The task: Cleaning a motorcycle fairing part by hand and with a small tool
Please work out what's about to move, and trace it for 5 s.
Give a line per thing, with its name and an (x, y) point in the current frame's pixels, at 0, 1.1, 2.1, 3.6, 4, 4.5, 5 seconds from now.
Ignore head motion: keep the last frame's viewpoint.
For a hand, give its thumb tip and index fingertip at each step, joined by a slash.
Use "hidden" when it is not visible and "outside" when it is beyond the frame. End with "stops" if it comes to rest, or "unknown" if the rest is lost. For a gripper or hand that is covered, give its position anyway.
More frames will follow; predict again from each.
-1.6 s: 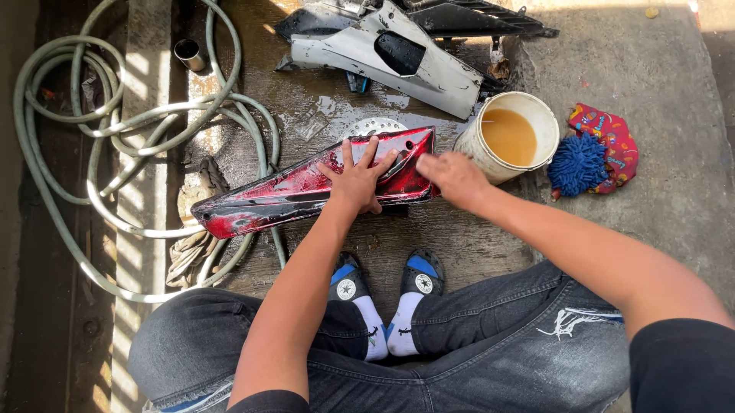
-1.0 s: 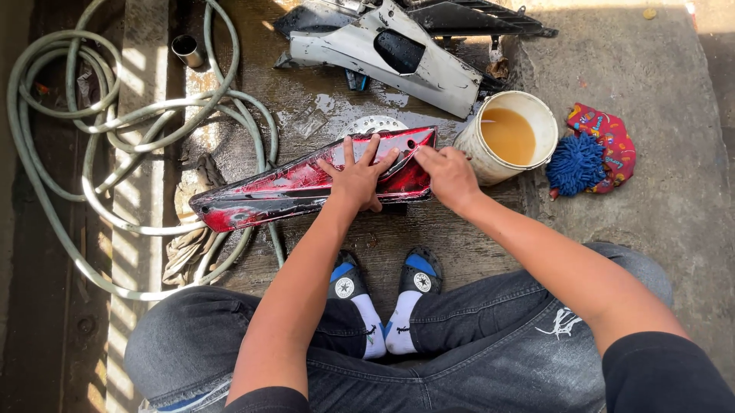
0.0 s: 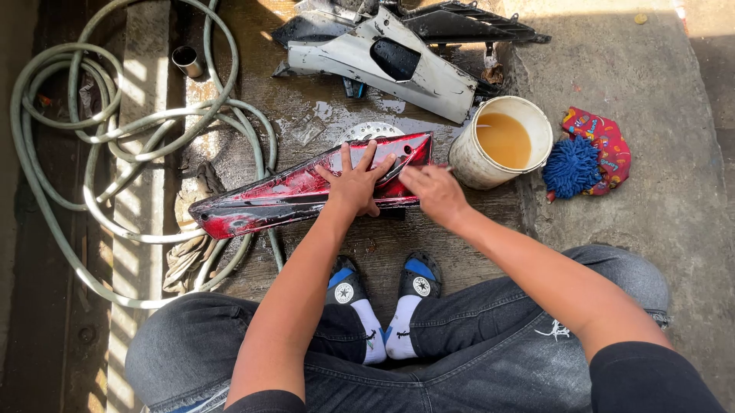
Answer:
small sanding block: (438, 169) (436, 170) (461, 147) (430, 189) (412, 197) stops
left hand: (373, 214)/(391, 157) (374, 215)/(391, 157) (374, 215)/(392, 157) (378, 216)/(393, 159) (380, 190)/(391, 162) stops
right hand: (422, 185)/(400, 173) (420, 183)/(400, 176) (450, 154)/(426, 149) (417, 205)/(398, 196) (390, 212)/(377, 210) stops

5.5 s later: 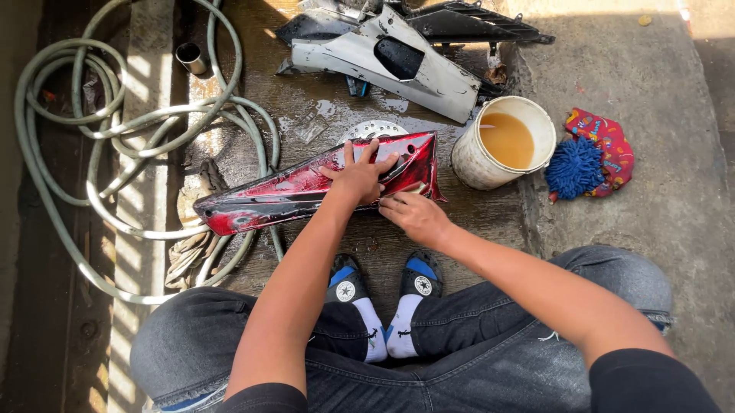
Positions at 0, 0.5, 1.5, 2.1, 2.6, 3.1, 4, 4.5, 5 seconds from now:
small sanding block: (410, 189) (437, 173) (460, 158) hidden hidden hidden hidden hidden hidden
right hand: (393, 208)/(379, 208) (425, 186)/(400, 186) (442, 167)/(423, 169) (449, 146)/(427, 142) (440, 178)/(419, 176) (440, 164)/(418, 159) (423, 185)/(400, 180) (432, 166)/(410, 162) (423, 197)/(403, 198)

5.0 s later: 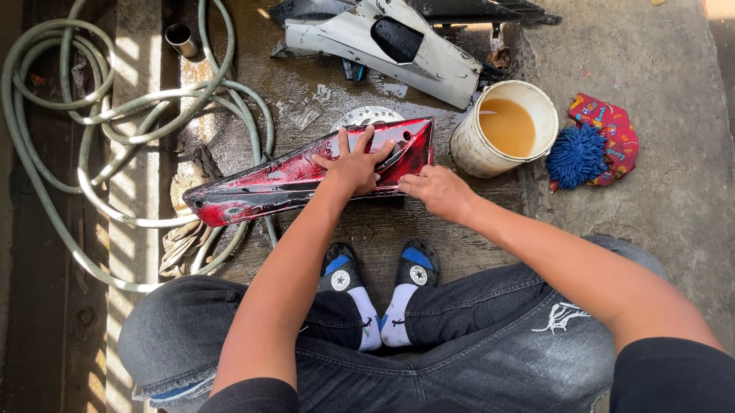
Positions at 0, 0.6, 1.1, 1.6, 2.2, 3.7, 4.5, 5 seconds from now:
right hand: (420, 186)/(400, 187) (426, 178)/(407, 177) (419, 186)/(399, 185) (426, 187)/(406, 186) (437, 181)/(410, 182) (394, 197)/(385, 196) (406, 198)/(397, 196) (403, 198)/(394, 197)

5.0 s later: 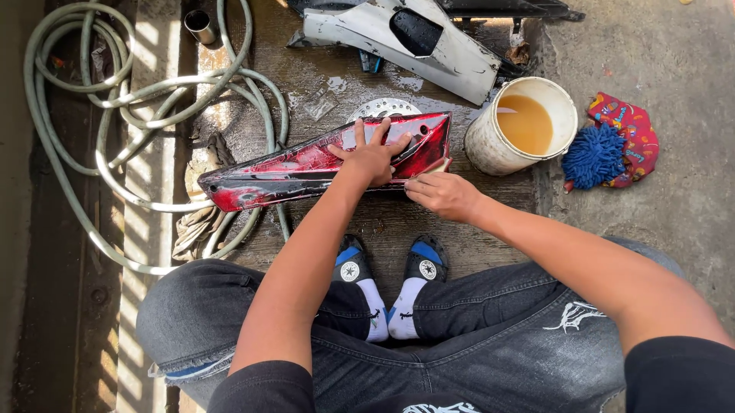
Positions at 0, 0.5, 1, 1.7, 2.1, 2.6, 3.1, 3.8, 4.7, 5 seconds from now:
small sanding block: (435, 169) (444, 169) (457, 166) (425, 167) (436, 166) (431, 167) (437, 165) (524, 198) hidden hidden
right hand: (415, 191)/(406, 190) (424, 193)/(413, 190) (440, 193)/(431, 191) (411, 194)/(401, 193) (422, 193)/(409, 192) (418, 192)/(405, 194) (424, 192)/(413, 191) (502, 199)/(499, 198) (516, 90)/(507, 100) (433, 113)/(425, 122)

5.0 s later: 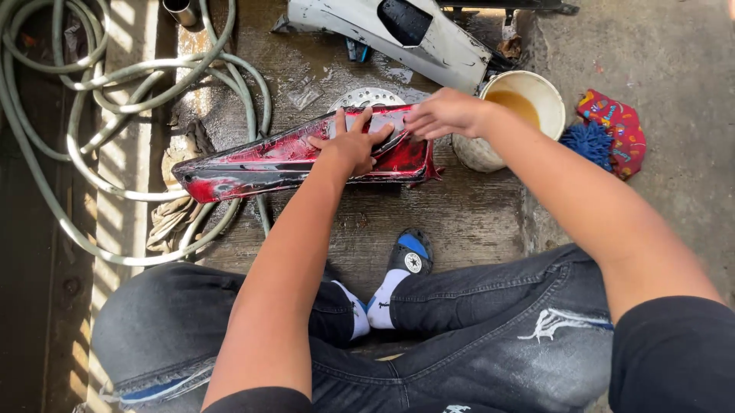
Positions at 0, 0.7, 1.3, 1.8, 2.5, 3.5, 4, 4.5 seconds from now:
left hand: (372, 160)/(386, 128) (374, 167)/(387, 134) (381, 170)/(396, 136) (385, 165)/(397, 129) (381, 165)/(396, 132) (378, 164)/(394, 128) (380, 164)/(392, 134) (353, 199)/(367, 145)
right hand: (412, 108)/(405, 118) (519, 117)/(513, 119) (415, 107)/(404, 119) (528, 95)/(522, 97) (470, 89)/(468, 100) (443, 183)/(443, 171) (473, 153)/(453, 133) (435, 165)/(411, 145)

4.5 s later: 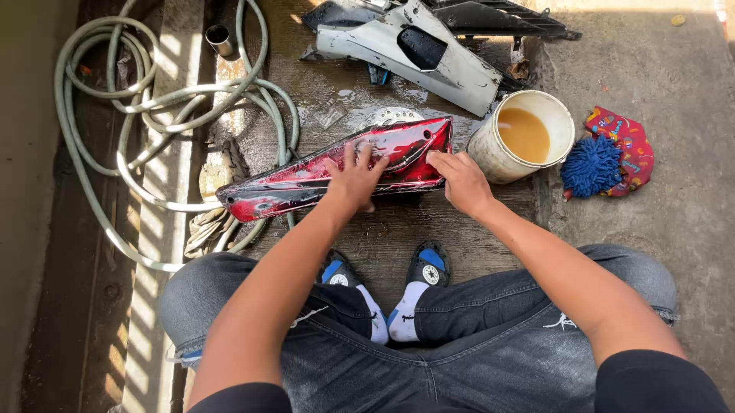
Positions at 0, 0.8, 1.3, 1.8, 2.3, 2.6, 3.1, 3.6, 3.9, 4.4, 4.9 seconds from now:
left hand: (369, 208)/(384, 157) (366, 187)/(392, 155) stops
right hand: (449, 176)/(426, 157) (439, 172)/(419, 159) (421, 175)/(401, 166) (421, 169)/(400, 163) (445, 155)/(426, 148) (427, 181)/(409, 174) (442, 163)/(426, 155) (428, 171)/(412, 159) (447, 152)/(430, 146) (439, 176)/(420, 173) (453, 176)/(439, 168)

